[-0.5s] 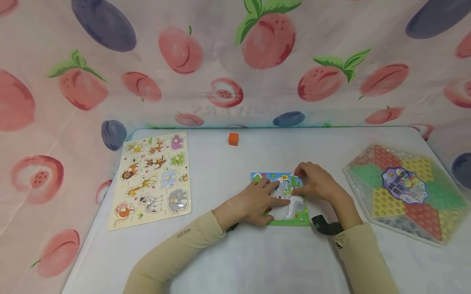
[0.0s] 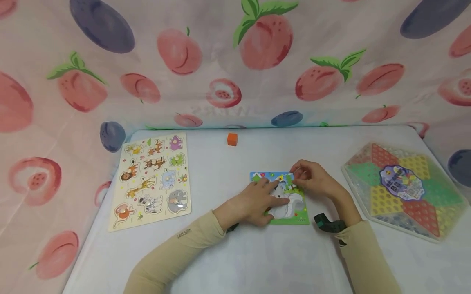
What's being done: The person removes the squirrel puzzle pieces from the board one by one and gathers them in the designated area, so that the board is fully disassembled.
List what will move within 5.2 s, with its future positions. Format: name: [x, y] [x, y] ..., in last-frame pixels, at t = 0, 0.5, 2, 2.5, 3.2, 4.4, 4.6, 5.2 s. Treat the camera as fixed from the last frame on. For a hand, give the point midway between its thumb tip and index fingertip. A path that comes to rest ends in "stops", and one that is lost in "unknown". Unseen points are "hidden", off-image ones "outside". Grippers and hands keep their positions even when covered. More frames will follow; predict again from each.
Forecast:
jigsaw piece with green trees and sky: [291, 179] [290, 174] [305, 134] stops
right hand: [293, 178] [295, 171] [310, 129] [310, 129] [310, 130] [306, 134] [306, 133] [310, 132]

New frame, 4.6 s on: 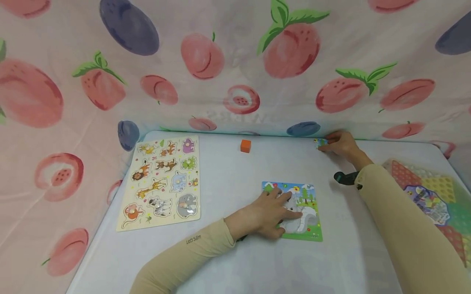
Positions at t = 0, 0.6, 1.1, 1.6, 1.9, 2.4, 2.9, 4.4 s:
jigsaw piece with white tail top: [308, 212] [308, 212] [308, 212] [308, 212] [310, 210] [311, 210] [310, 211] [310, 202]
right hand: [322, 144] [327, 143] [321, 171] [314, 200] [311, 208] [310, 211] [311, 210] [317, 199]

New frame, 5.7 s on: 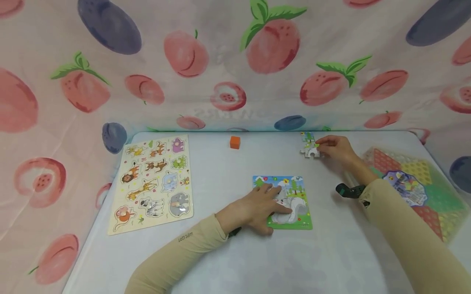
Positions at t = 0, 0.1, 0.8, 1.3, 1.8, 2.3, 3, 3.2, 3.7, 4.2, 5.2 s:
right hand: [317, 145] [317, 145] [316, 144] [316, 144] [315, 146] [316, 146] [313, 158] [309, 176] [301, 205] stops

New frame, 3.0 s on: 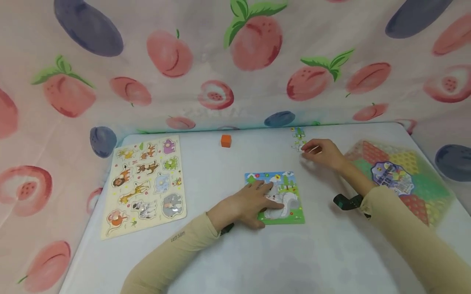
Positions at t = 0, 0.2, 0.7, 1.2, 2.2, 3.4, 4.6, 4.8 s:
jigsaw piece with grass and tail base: [293, 212] [293, 212] [293, 212] [293, 211] [291, 205] [304, 170] [307, 159] [307, 159]
right hand: [303, 153] [300, 171] [292, 201] [290, 207] [291, 204] [306, 163] [308, 154] [308, 154]

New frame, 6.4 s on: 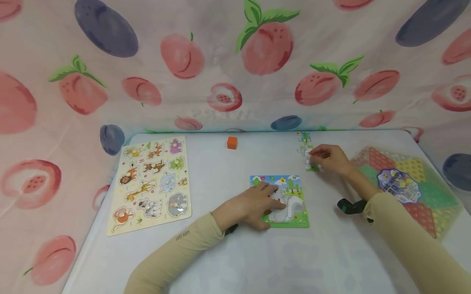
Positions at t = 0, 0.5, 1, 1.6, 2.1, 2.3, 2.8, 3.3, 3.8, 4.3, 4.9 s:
jigsaw piece with blue sky and squirrel ear: [277, 181] [277, 181] [278, 184] [277, 184] [276, 183] [275, 183] [274, 183] [274, 181] [276, 168] [278, 159] [288, 142]
right hand: [311, 157] [288, 179] [285, 184] [284, 185] [284, 184] [283, 183] [281, 183] [279, 177] [282, 164] [284, 154] [294, 138]

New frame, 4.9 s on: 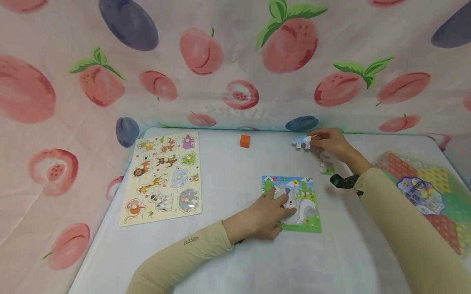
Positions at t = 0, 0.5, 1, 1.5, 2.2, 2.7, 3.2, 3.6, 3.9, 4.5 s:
right hand: [309, 139] [310, 135] [307, 140] [306, 140] [307, 140] [306, 139] [313, 139] [317, 153] [318, 166] [309, 190]

